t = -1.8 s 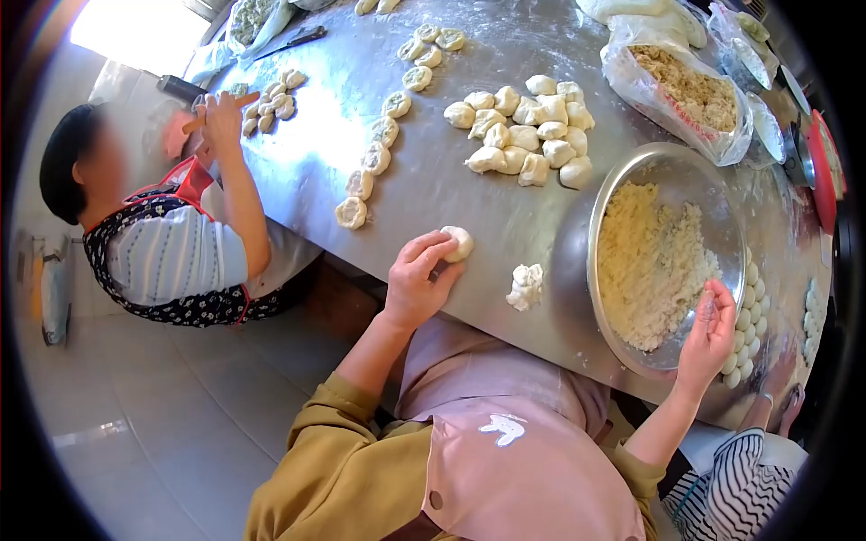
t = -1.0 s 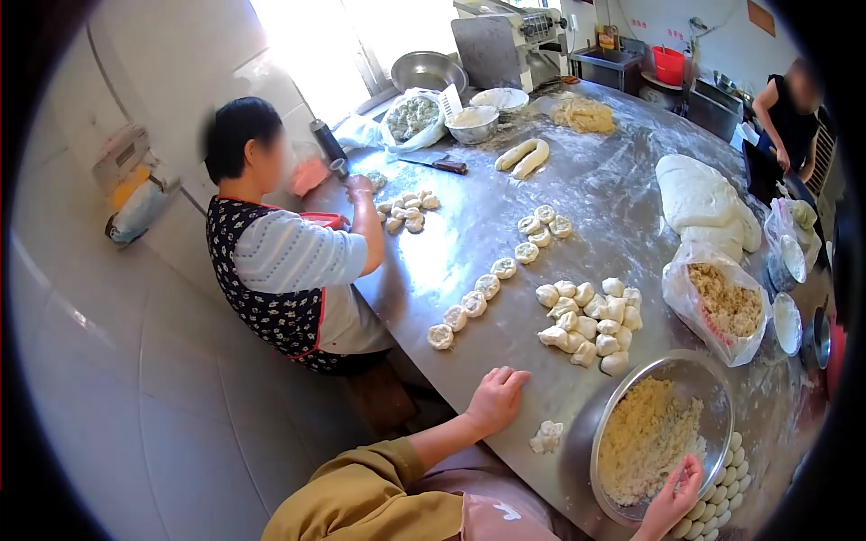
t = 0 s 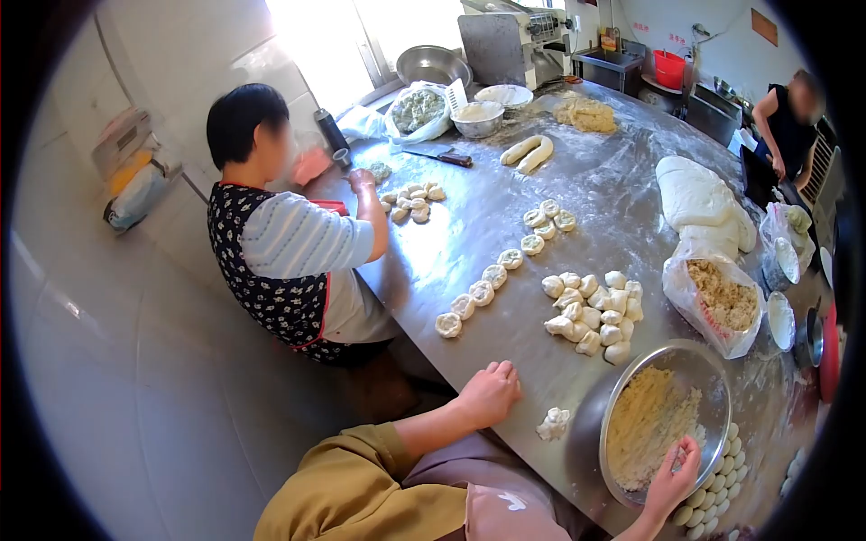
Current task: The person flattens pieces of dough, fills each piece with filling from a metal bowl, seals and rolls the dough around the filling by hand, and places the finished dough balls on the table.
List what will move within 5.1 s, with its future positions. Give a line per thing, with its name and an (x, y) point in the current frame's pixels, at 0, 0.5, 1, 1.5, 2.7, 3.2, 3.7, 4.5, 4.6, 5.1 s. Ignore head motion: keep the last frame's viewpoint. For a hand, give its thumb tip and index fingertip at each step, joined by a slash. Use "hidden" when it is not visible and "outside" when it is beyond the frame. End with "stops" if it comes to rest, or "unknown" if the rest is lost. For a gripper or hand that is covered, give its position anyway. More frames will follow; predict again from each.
white dough piece: hidden (593, 395) (663, 408) (657, 405) (648, 429) (661, 416) (662, 416) (698, 421) (701, 424) (709, 426)
left hand: (519, 399)/(509, 384) (601, 380)/(611, 382) (671, 397)/(679, 398) (665, 396)/(674, 390) (653, 411)/(661, 419) (658, 409)/(671, 413) (666, 409)/(673, 410) (711, 421)/(713, 425) (714, 428)/(718, 427) (710, 407)/(721, 413)
right hand: (679, 448)/(687, 439) (665, 449)/(677, 439) (659, 446)/(667, 434) (680, 439)/(698, 422) (673, 437)/(667, 436) (662, 433)/(670, 414) (668, 429)/(679, 415) (701, 424)/(716, 402) (709, 423)/(722, 404) (719, 421)/(717, 411)

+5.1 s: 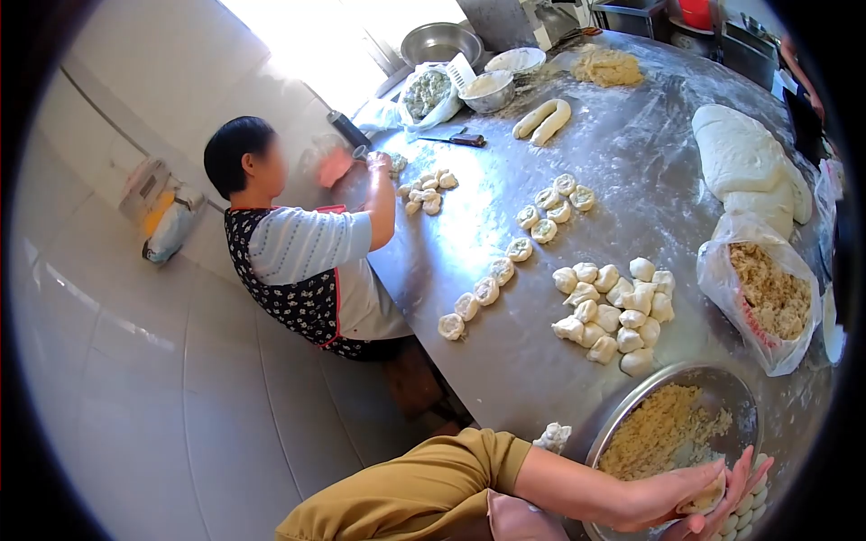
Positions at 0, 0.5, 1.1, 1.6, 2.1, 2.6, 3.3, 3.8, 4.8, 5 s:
white dough piece: (705, 494) (715, 499) hidden hidden hidden (625, 495) (504, 418) (555, 436) hidden hidden
left hand: (718, 464)/(733, 469) (711, 518)/(733, 507) outside/(723, 486) outside/(676, 515) (606, 535)/(665, 496) (616, 499)/(627, 493) (502, 346)/(497, 395) (483, 368)/(568, 383) (553, 410)/(600, 398) (564, 406)/(590, 405)
right hand: (709, 501)/(717, 480) (702, 501)/(714, 480) (695, 505)/(718, 484) (676, 497)/(725, 460) (648, 508)/(697, 459) (620, 499)/(632, 494) (521, 444)/(536, 427) (563, 451)/(560, 426) unknown

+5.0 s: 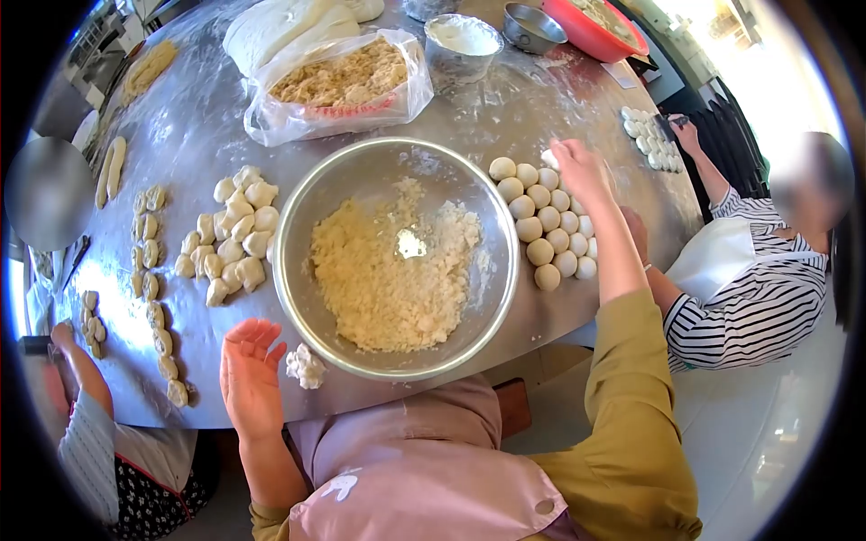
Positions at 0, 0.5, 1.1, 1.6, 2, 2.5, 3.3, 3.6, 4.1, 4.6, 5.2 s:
white dough piece: (552, 158) (512, 154) stops
white dough piece: (216, 291) (216, 291) (221, 309) (231, 329) (240, 345) (251, 364) (385, 289) (389, 275) (378, 273) (358, 273) (382, 285)
left hand: (226, 348)/(250, 321) (232, 356)/(250, 332) (221, 329)/(213, 316) (257, 335)/(247, 316) (263, 349)/(228, 318) (245, 371)/(236, 363) (355, 272)/(376, 261) (356, 263)/(383, 252) (349, 257)/(370, 246) (353, 263)/(359, 252) (354, 271)/(383, 260)
right hand: (555, 141)/(561, 148) (516, 127)/(522, 127) (429, 264)/(424, 239) (415, 263)/(415, 242) (420, 331)/(416, 277) (410, 327)/(389, 292) (397, 272)/(396, 248) (391, 293)/(379, 262) (387, 275)/(375, 256) (375, 288)/(370, 272) (366, 332)/(384, 240)

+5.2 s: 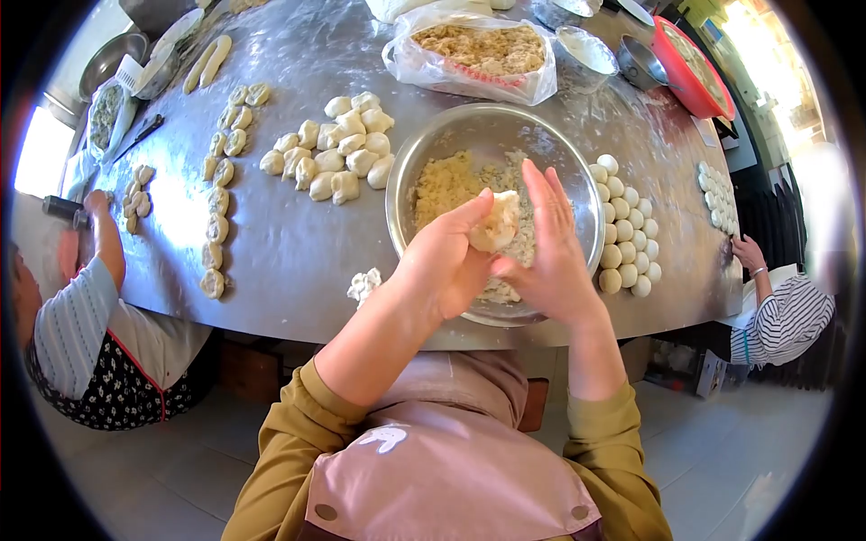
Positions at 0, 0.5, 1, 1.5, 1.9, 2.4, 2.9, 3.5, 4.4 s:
white dough piece: (495, 223) (504, 228) (513, 255) (513, 235) (535, 242) (519, 243) (471, 226) (429, 236) (278, 317)
left hand: (485, 196)/(511, 198) (507, 223)/(533, 216) (505, 213)/(538, 219) (520, 229)/(539, 217) (525, 239)/(539, 205) (434, 228)/(485, 158) (494, 193)/(516, 207) (472, 231)/(464, 233) (219, 271)/(251, 300)
right hand: (488, 249)/(526, 176) (512, 225)/(505, 205) (533, 222)/(516, 206) (535, 232)/(526, 211) (605, 223)/(557, 177) (527, 219)/(519, 203) (598, 220)/(529, 147) (475, 234)/(456, 224) (345, 314)/(342, 283)

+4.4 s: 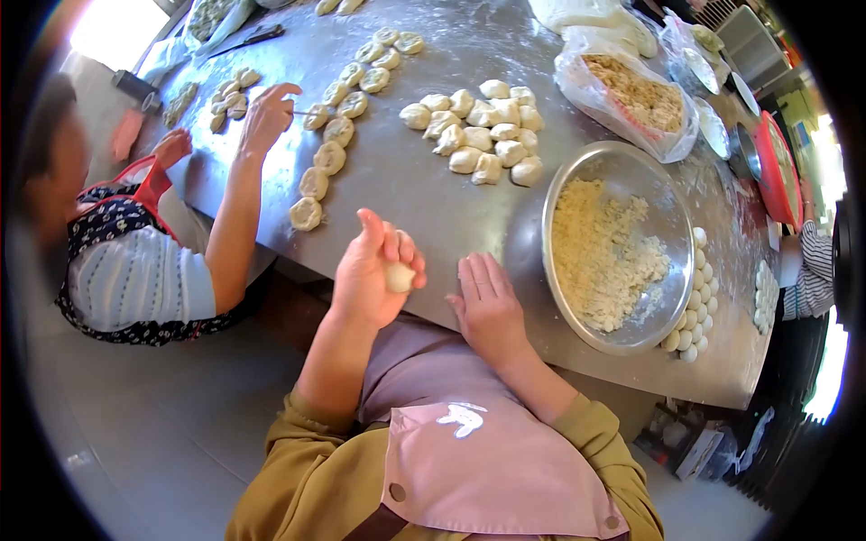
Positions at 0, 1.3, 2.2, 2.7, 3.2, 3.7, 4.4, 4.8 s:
white dough piece: (398, 277) (726, 261) (708, 251) stops
white dough piece: (487, 169) (487, 169) (491, 166) (424, 233) (423, 235) (422, 237) (588, 262) (609, 267)
left hand: (359, 209)/(389, 253) (483, 199)/(501, 195) (506, 184)/(500, 153) (436, 232)/(428, 204) (449, 235)/(435, 187) (428, 245)/(421, 225) (607, 246)/(613, 239) (615, 240)/(620, 247)
right hand: (457, 294)/(467, 263) (735, 251)/(731, 260) (692, 277)/(673, 258) (665, 266)/(654, 253) (641, 264)/(641, 251) (595, 248)/(601, 224) (604, 321)/(595, 309) (656, 266)/(645, 257)

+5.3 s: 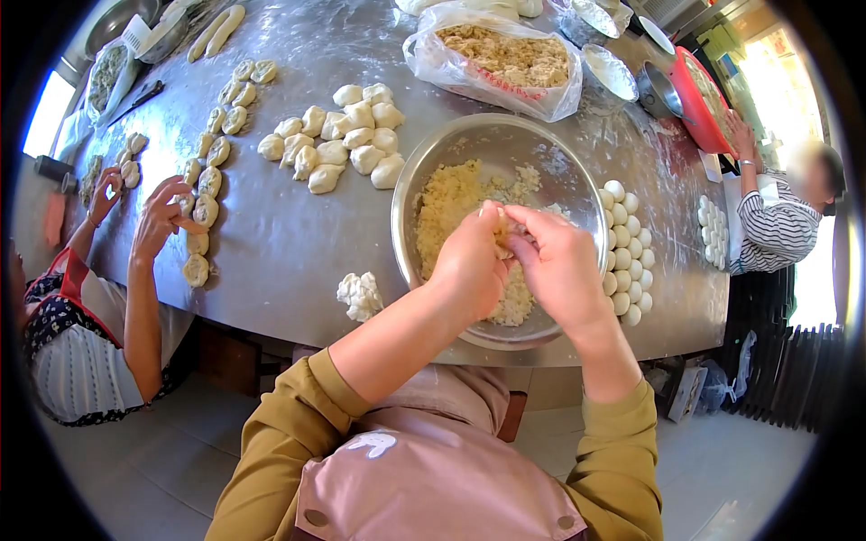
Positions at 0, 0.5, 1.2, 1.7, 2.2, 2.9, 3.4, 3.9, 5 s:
white dough piece: (498, 230) (493, 226) (487, 225) (486, 230) (519, 250) (503, 264) (489, 264) (500, 273) (501, 271)
left hand: (487, 207)/(509, 206) (489, 208)/(508, 205) (498, 213)/(500, 203) (486, 206)/(501, 204) (535, 241)/(551, 231) (513, 244)/(531, 246) (484, 227)/(515, 241) (499, 240)/(525, 248) (498, 238)/(526, 250)
right hand: (512, 241)/(511, 208) (515, 230)/(514, 212) (507, 241)/(511, 229) (538, 230)/(545, 204) (523, 269)/(531, 223) (711, 121)/(683, 154) (709, 92)/(697, 118) (703, 105)/(688, 127) (678, 116)/(659, 148)

